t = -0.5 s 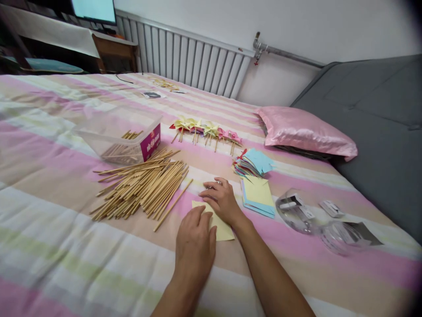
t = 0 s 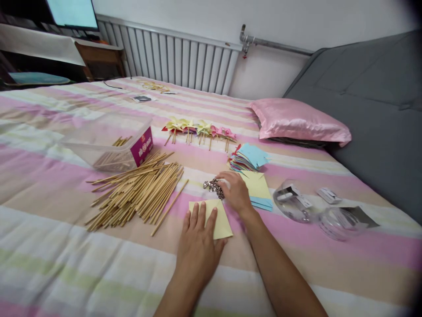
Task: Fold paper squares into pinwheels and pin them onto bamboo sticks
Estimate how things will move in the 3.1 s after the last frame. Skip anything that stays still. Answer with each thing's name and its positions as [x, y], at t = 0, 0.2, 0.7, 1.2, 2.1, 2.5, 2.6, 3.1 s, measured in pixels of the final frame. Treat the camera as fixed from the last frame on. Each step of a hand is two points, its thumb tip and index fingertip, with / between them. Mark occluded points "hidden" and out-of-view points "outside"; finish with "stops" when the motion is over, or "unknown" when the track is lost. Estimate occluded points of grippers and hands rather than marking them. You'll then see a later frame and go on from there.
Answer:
silver thumbtack: hidden [228, 190] [220, 192] [216, 221] [218, 223] [219, 215] [215, 205] hidden
left hand: [222, 236]/[216, 209] [214, 232]/[217, 211] [232, 249]/[218, 211] [220, 236]/[203, 209] [218, 235]/[197, 208] [216, 231]/[197, 204] [217, 226]/[202, 204] [221, 242]/[220, 239]
right hand: [222, 182]/[217, 179] [230, 192]/[228, 194] [222, 192]/[219, 196] [218, 228]/[217, 218] [221, 230]/[220, 217] [219, 219]/[220, 211] [216, 207]/[217, 204] [209, 212]/[206, 209]

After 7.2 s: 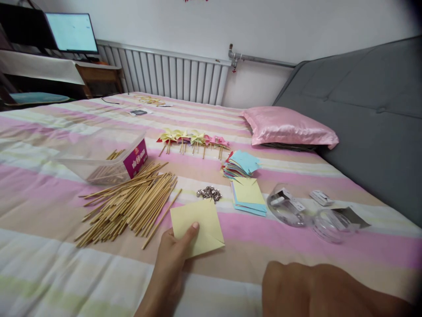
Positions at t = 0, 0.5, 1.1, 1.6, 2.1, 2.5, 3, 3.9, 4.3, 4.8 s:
yellow paper square: [197, 227] [197, 227] [190, 223] [191, 225] [197, 230] [199, 235] [203, 236] [204, 235] [189, 226] [189, 224]
left hand: [203, 222]/[201, 220] [203, 221]/[201, 219] [192, 217]/[191, 208] [191, 218]/[192, 206] [196, 222]/[201, 213] [199, 225]/[207, 218] [198, 223]/[207, 223] [209, 234]/[207, 219] [191, 219]/[187, 206] [193, 222]/[190, 207]

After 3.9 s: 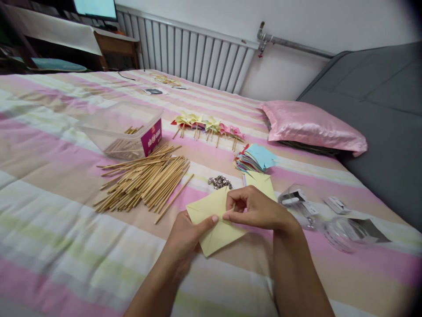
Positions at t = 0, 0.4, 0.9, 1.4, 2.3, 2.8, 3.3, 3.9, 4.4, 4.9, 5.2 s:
yellow paper square: [217, 219] [203, 208] [203, 206] [212, 212] [200, 207] [202, 209] [199, 206] [200, 205] [202, 204] [202, 204] [198, 203]
left hand: [224, 219]/[220, 205] [207, 202]/[200, 189] [209, 205]/[204, 191] [212, 207]/[212, 208] [200, 202]/[197, 191] [202, 202]/[201, 192] [203, 203]/[201, 196] [202, 200]/[202, 200] [204, 203]/[203, 200] [206, 204]/[204, 201] [199, 197]/[199, 189]
right hand: [225, 218]/[235, 217] [212, 206]/[215, 170] [208, 204]/[206, 196] [217, 210]/[213, 194] [238, 204]/[227, 190] [221, 221]/[213, 220] [207, 213]/[210, 213] [204, 205]/[211, 207] [204, 202]/[213, 205] [206, 204]/[216, 207] [202, 203]/[214, 200]

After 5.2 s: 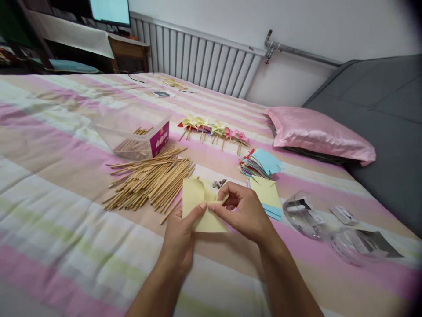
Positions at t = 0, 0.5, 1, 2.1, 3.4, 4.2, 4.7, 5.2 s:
yellow paper square: [206, 205] [204, 203] [214, 210] [196, 206] [195, 202] stops
left hand: [208, 199]/[206, 191] [207, 200]/[204, 190] [214, 205]/[216, 200] [197, 198]/[192, 187] [198, 197]/[191, 188] [201, 198]/[198, 192] [198, 196]/[194, 187] [200, 199]/[193, 186]
right hand: [210, 205]/[221, 203] [207, 199]/[216, 175] [218, 206]/[219, 179] [222, 222]/[212, 206] [201, 200]/[206, 204] [202, 200]/[213, 204] [200, 200]/[213, 201] [195, 201]/[198, 198]

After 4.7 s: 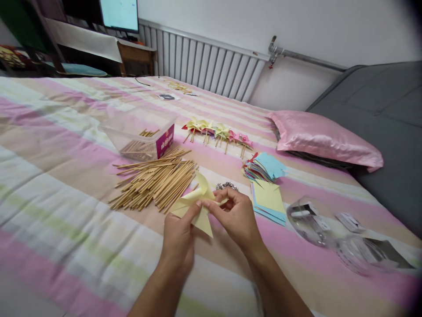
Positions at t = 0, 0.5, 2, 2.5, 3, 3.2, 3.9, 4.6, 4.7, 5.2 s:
yellow paper square: [200, 203] [202, 204] [216, 212] [204, 208] [197, 205] [197, 204] [199, 202] [201, 202] [201, 202] [198, 205]
left hand: [203, 198]/[199, 189] [205, 201]/[198, 188] [218, 212]/[214, 216] [208, 204]/[205, 204] [197, 199]/[195, 196] [198, 199]/[195, 200] [202, 201]/[198, 209] [206, 202]/[204, 205] [205, 201]/[203, 207] [200, 203]/[196, 207]
right hand: [205, 201]/[218, 203] [201, 202]/[203, 199] [216, 212]/[215, 210] [220, 203]/[221, 186] [219, 228]/[204, 223] [205, 225]/[199, 223] [203, 204]/[205, 208] [204, 204]/[207, 210] [204, 205]/[208, 209] [243, 196]/[238, 195]

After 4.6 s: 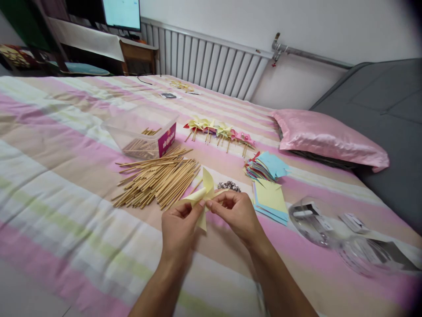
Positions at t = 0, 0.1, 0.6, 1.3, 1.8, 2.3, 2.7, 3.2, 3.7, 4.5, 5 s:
left hand: [208, 200]/[206, 204] [207, 200]/[204, 205] [202, 201]/[197, 205] [205, 203]/[200, 206] [205, 202]/[199, 206] [205, 202]/[200, 207] [205, 202]/[198, 210] [204, 201]/[200, 201] stops
right hand: [206, 202]/[209, 208] [206, 203]/[209, 208] [244, 195]/[240, 194] [234, 198]/[232, 198] [237, 201]/[231, 199] [239, 203]/[236, 206] [236, 202]/[232, 204] [228, 200]/[222, 200] [227, 204]/[221, 203] [231, 203]/[223, 203] [231, 204]/[225, 206]

